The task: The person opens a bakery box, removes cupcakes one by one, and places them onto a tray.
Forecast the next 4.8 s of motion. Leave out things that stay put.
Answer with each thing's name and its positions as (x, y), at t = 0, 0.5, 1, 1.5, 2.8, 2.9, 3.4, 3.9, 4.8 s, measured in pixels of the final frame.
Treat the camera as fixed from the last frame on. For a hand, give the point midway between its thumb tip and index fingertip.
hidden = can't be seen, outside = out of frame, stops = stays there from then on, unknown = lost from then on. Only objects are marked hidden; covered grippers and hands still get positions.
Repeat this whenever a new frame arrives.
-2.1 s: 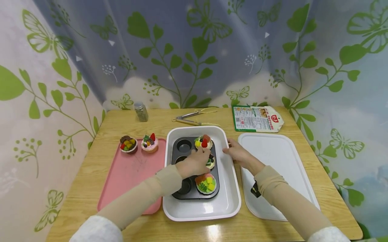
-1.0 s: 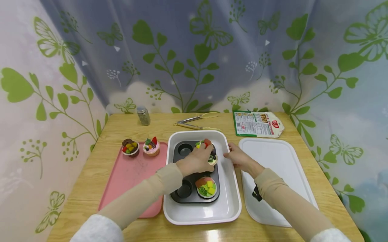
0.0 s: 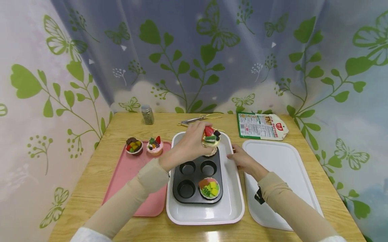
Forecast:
cream cupcake with strawberry, green slices and dark berries: (210, 137) (187, 130) (156, 136) (133, 146) (129, 164) stops
left hand: (212, 135) (191, 128) (163, 135) (141, 143) (136, 161) (136, 162) (135, 162) (135, 160) (178, 134)

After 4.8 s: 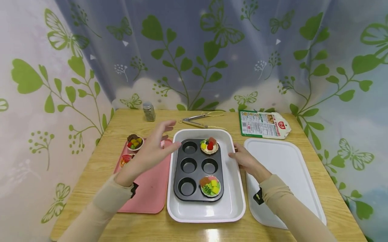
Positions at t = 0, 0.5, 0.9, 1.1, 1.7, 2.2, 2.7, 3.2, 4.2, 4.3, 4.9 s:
cupcake with yellow fruit cubes and green garnish: (210, 186) (210, 186) (210, 186) (210, 186) (212, 187) (212, 188) (212, 188) (214, 180) (202, 156) (200, 154) (183, 145)
left hand: (179, 132) (205, 150) (214, 162) (215, 169) (216, 183) (214, 186) (213, 186) (216, 178) (206, 155) (204, 153) (188, 144)

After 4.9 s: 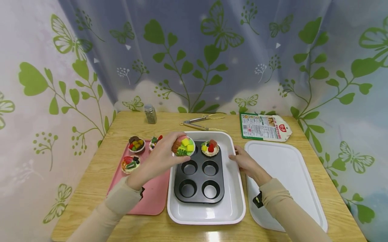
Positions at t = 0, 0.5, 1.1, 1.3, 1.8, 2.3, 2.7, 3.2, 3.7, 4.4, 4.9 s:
cupcake with yellow fruit cubes and green garnish: (184, 147) (165, 145) (154, 151) (154, 156) (155, 161) (155, 162) stops
left hand: (188, 145) (171, 143) (158, 148) (158, 151) (158, 156) (159, 157) (159, 159) (160, 158) (172, 131) (209, 120) (214, 134)

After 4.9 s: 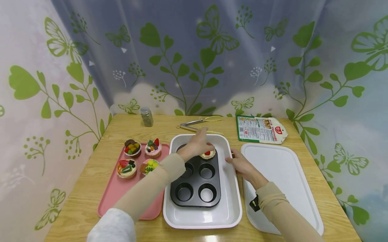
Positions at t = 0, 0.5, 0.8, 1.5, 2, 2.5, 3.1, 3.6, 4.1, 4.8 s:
cream cupcake with red strawberry and yellow fruit: (207, 152) (208, 150) (208, 150) (209, 150) (210, 151) (210, 151) (208, 141) (206, 131) (184, 124) (142, 143)
left hand: (210, 136) (210, 148) (209, 149) (208, 150) (209, 151) (209, 151) (210, 139) (207, 128) (186, 122) (146, 140)

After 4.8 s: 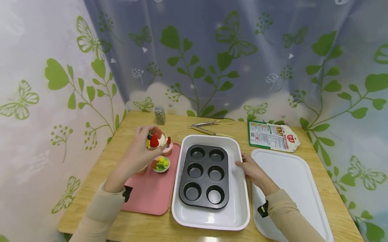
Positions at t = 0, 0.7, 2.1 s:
cream cupcake with red strawberry and yellow fruit: (156, 140) (132, 167) (134, 182)
left hand: (161, 137) (139, 164) (141, 178)

